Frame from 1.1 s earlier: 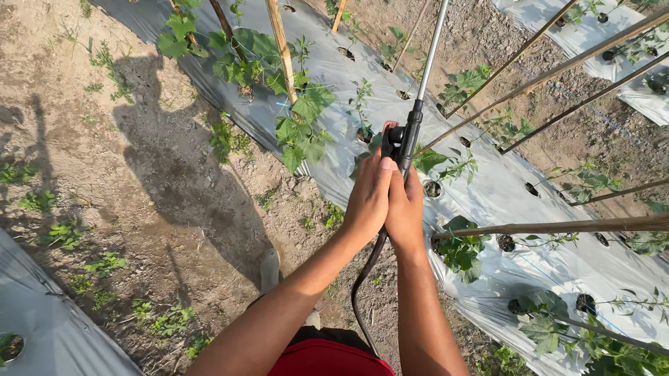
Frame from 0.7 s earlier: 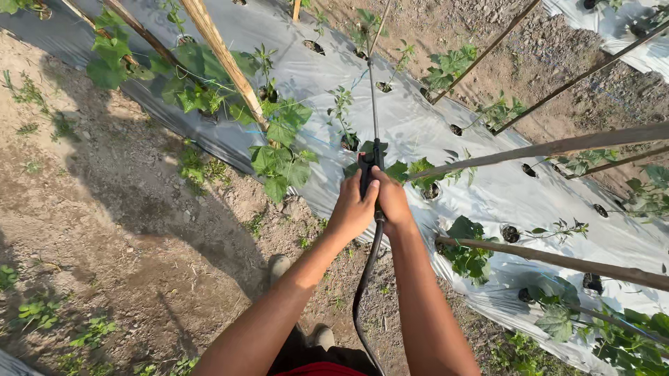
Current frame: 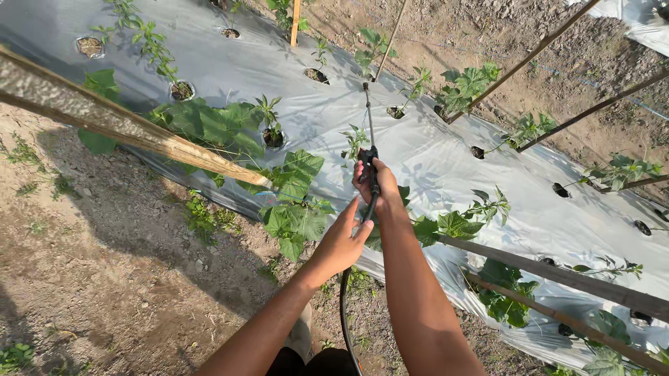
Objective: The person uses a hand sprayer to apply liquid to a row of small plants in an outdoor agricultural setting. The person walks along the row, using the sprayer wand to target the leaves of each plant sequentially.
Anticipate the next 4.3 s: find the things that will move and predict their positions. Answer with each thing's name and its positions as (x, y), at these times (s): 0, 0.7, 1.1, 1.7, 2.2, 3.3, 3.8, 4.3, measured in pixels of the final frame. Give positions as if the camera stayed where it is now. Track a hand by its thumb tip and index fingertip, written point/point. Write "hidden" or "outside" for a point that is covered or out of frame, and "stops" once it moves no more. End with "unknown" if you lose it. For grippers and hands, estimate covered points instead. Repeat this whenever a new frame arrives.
sprayer wand with black handle and hose: (372, 153) (370, 147) (366, 148) (376, 152) (388, 162) (410, 294) (396, 343) (389, 334)
left hand: (370, 224)/(354, 198) (362, 215)/(350, 190) (365, 215)/(354, 191) (362, 208)/(349, 191) (363, 213)/(348, 196) (433, 317)/(414, 290) (423, 365)/(405, 332) (410, 356)/(396, 326)
right hand: (374, 158)/(361, 152) (371, 157)/(357, 151) (367, 155)/(353, 149) (366, 182)/(381, 183) (376, 191)/(403, 186) (424, 341)/(443, 328) outside outside/(435, 367)

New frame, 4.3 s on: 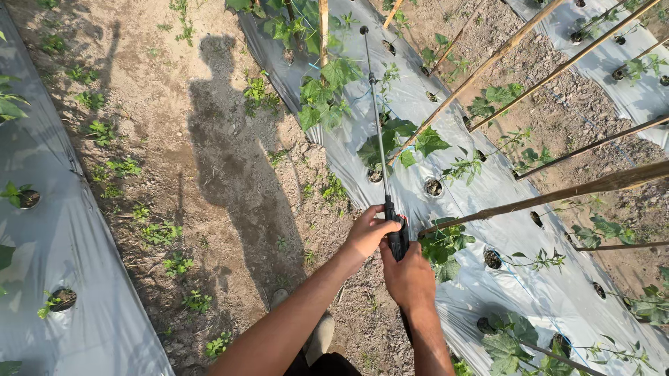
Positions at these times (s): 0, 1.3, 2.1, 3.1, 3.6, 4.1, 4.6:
sprayer wand with black handle and hose: (389, 204) (367, 218) (361, 223) (368, 196) (364, 193) (364, 186) (361, 189)
left hand: (396, 224)/(394, 212) (376, 232)/(369, 226) (363, 235)/(358, 228) (370, 216)/(366, 203) (369, 212)/(366, 208) (370, 206)/(365, 198) (360, 215)/(356, 204)
right hand: (382, 247)/(407, 255) (368, 248)/(378, 263) (359, 250)/(353, 256) (363, 223)/(355, 231) (361, 217)/(353, 224) (359, 216)/(364, 221) (355, 222)/(373, 218)

